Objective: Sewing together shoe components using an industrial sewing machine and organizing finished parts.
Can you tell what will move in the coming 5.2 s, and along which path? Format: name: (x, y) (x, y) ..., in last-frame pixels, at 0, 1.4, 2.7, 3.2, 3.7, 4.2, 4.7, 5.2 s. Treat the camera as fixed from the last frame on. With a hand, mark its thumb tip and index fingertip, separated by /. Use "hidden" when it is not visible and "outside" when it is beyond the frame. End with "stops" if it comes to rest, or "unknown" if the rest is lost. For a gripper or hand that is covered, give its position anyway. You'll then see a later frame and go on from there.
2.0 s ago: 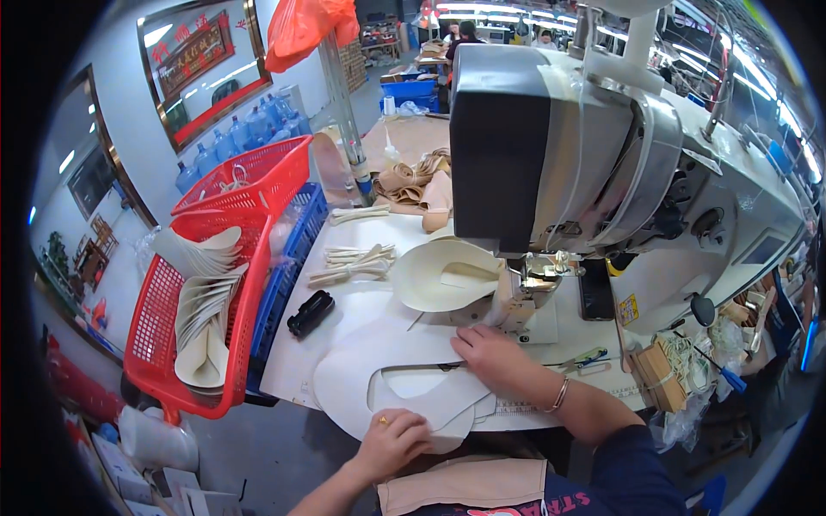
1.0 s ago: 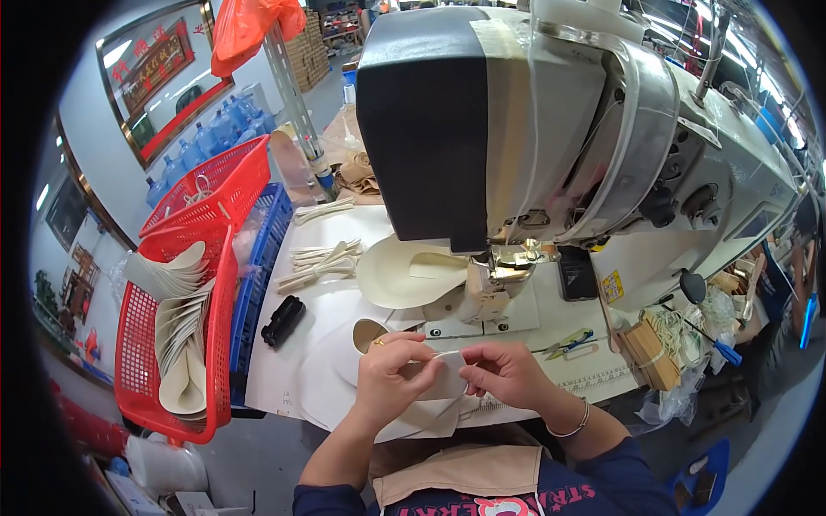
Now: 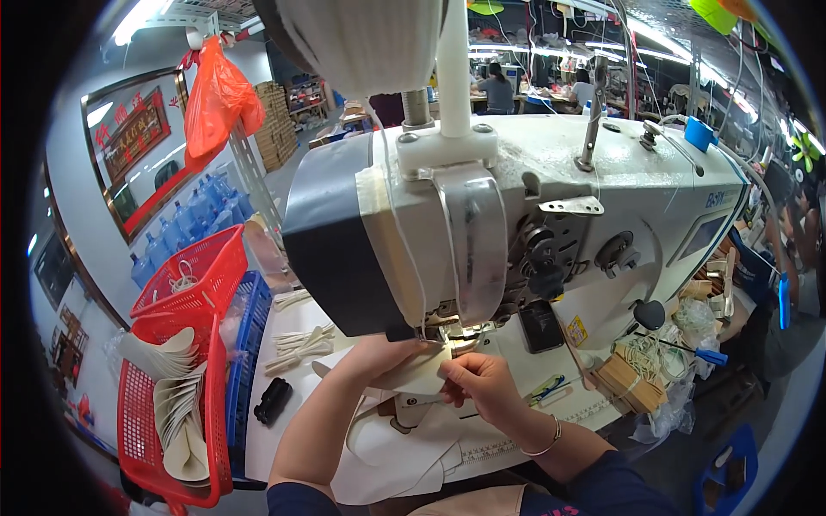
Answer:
white curved shoe lining piece: (413, 372) (419, 367) (412, 365) (398, 387) (375, 356) (389, 355) (381, 336) (398, 340)
nested stack of cream shoe linings: (381, 350) (381, 350) hidden hidden hidden (312, 335) (328, 344) (365, 343)
left hand: (427, 343)/(420, 323) (434, 348)/(425, 327) (419, 330)/(409, 306) (409, 328)/(393, 304) (379, 318)/(398, 298) (414, 304)/(421, 284) (407, 344)/(381, 330) (426, 324)/(415, 299)
right hand: (446, 366)/(443, 378) (649, 305)/(643, 307) (447, 358)/(439, 365) (465, 378)/(460, 382) (476, 415)/(473, 418) (490, 342)/(500, 313) (482, 322)/(485, 318) (481, 322)/(476, 318)

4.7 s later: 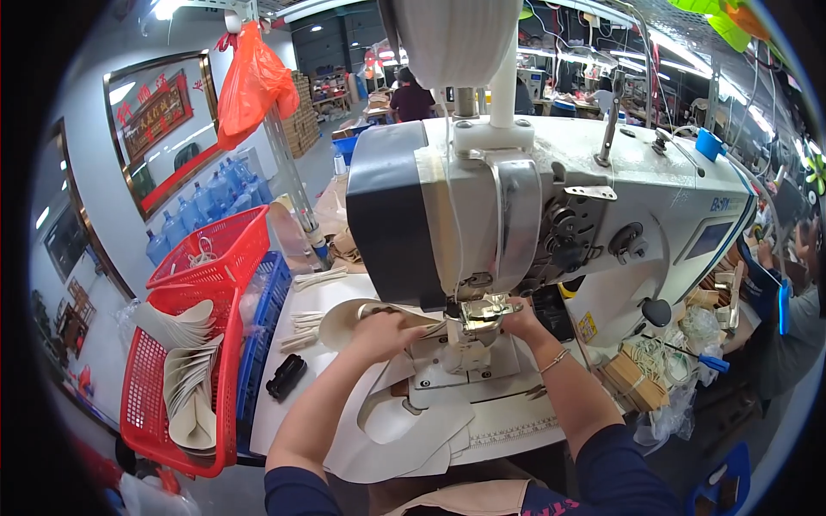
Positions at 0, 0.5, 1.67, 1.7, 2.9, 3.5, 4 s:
white curved shoe lining piece: (394, 322) (411, 325) hidden hidden hidden hidden hidden
white curved shoe lining piece: (368, 449) (368, 449) (340, 428) (340, 431) (427, 418) (440, 366) (436, 339)
nested stack of cream shoe linings: (346, 322) (385, 320) stops
left hand: (419, 330)/(394, 316) (440, 310)/(430, 287) (449, 439)/(432, 416) (453, 445)/(435, 418) (431, 411)/(421, 408) (446, 345)/(443, 348) (449, 323)/(444, 299)
right hand: (491, 315)/(494, 312) (490, 314)/(487, 309) (397, 382)/(388, 374) (385, 375)/(378, 367) (464, 409)/(454, 404) (468, 353)/(463, 361) (459, 342)/(457, 355)

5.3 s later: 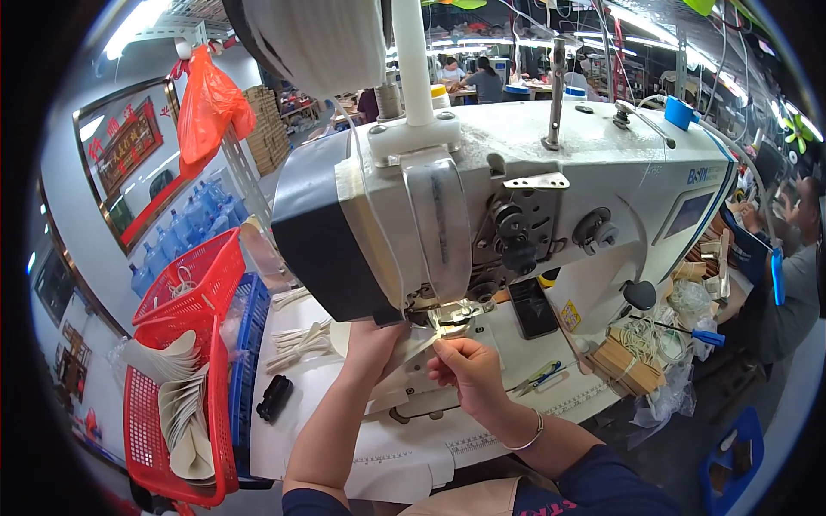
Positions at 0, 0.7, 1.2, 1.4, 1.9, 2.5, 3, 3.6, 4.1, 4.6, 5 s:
white curved shoe lining piece: (407, 355) (397, 353) (360, 358) (391, 342) (395, 331) hidden hidden hidden hidden hidden hidden
white curved shoe lining piece: (368, 480) (368, 480) (368, 480) (368, 480) (368, 480) (321, 447) (382, 451) (405, 449) (407, 439) (404, 369) (401, 363)
nested stack of cream shoe linings: (341, 338) (341, 338) (360, 330) (322, 316) (345, 329) (333, 331) stops
left hand: (408, 322)/(400, 300) (402, 361)/(393, 329) (384, 289)/(393, 270) (419, 278)/(425, 259) (399, 338)/(398, 316) (420, 491)/(404, 465) (388, 442)/(382, 438) (410, 428)/(408, 423) (411, 416)/(405, 409) (419, 332)/(417, 326) (426, 329)/(423, 306)

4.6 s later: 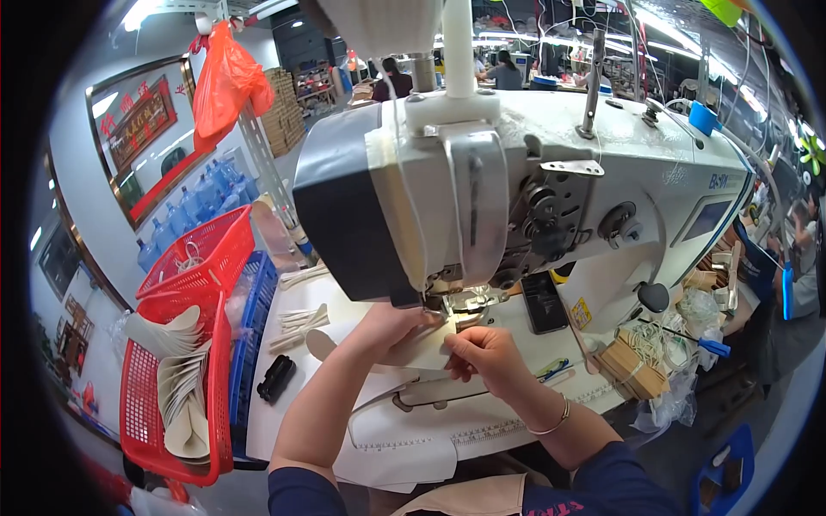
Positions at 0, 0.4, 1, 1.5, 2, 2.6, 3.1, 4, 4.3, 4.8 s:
white curved shoe lining piece: (416, 351) (414, 346) (422, 343) (416, 335) (407, 364) (377, 318) (410, 323) hidden hidden hidden
white curved shoe lining piece: (361, 461) (361, 461) (361, 461) (361, 461) (361, 461) (361, 461) (361, 461) (322, 435) (367, 432) (413, 428)
nested stack of cream shoe linings: (346, 310) (346, 310) (346, 310) (346, 310) (346, 310) (274, 288) (352, 307) (371, 317) stops
left hand: (430, 316)/(428, 310) (437, 313)/(436, 290) (428, 334)/(420, 307) (421, 308)/(414, 283) (414, 307)/(404, 289) (397, 265)/(404, 244) (410, 293)/(415, 269) (418, 463)/(411, 455) (367, 417)/(364, 411) (429, 410)/(418, 408)
right hand: (448, 339)/(447, 352) (448, 336)/(444, 348) (444, 362)/(441, 374) (447, 331)/(441, 341) (456, 346)/(449, 354) (473, 371)/(467, 377) (428, 391)/(422, 373) (429, 377)/(431, 377) (419, 375)/(423, 375) (453, 410)/(446, 404)

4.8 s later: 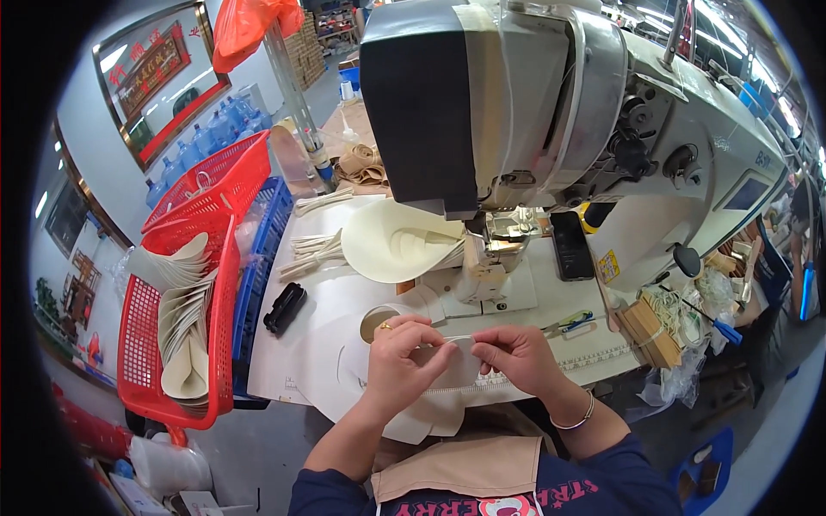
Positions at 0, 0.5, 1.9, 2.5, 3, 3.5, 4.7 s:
white curved shoe lining piece: (445, 365) (503, 320) (509, 222) (508, 240) (463, 292) (384, 245) hidden
white curved shoe lining piece: (323, 368) (323, 368) (323, 368) (323, 368) (323, 368) (323, 368) (366, 333)
nested stack of cream shoe linings: (398, 241) (398, 241) (398, 241) (398, 241) (398, 241) (363, 228) (377, 210)
left hand: (450, 349)/(439, 345) (452, 323)/(449, 319) (461, 255)/(455, 243) (444, 233)/(440, 217) (441, 220)/(437, 213) (414, 186)/(431, 175) (442, 390)/(437, 370)
right hand: (476, 350)/(468, 343) (477, 323)/(471, 323) (476, 296)/(472, 305) (480, 258)/(474, 271) (478, 276)/(472, 283) (488, 304)/(485, 310) (451, 307)/(453, 301)

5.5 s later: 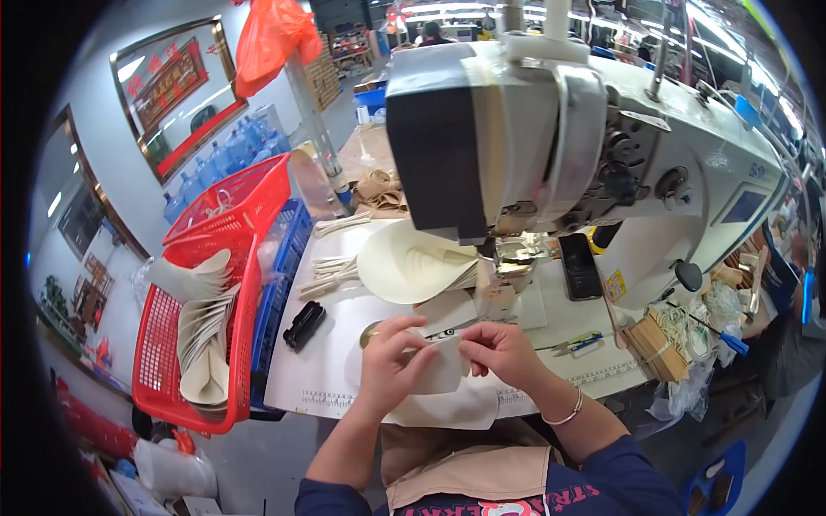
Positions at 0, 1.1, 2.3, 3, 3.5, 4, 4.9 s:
white curved shoe lining piece: (432, 368) (459, 304) (460, 289) (459, 298) (441, 320) (445, 271) hidden
white curved shoe lining piece: (419, 410) (419, 410) (419, 410) (419, 410) (419, 410) (414, 397) (458, 381)
nested stack of cream shoe linings: (413, 263) (413, 263) (413, 263) (413, 263) (413, 263) (380, 254) (402, 272)
left hand: (424, 346)/(418, 345) (470, 277)/(470, 274) (473, 275)/(473, 254) (450, 245)/(444, 225) (417, 281)/(440, 259) (468, 214)/(470, 191) (450, 365)/(444, 359)
right hand: (462, 346)/(457, 342) (490, 302)/(486, 311) (480, 308)/(476, 318) (487, 291)/(481, 299) (486, 320)/(484, 324) (466, 339)/(457, 321) (480, 359)/(473, 356)

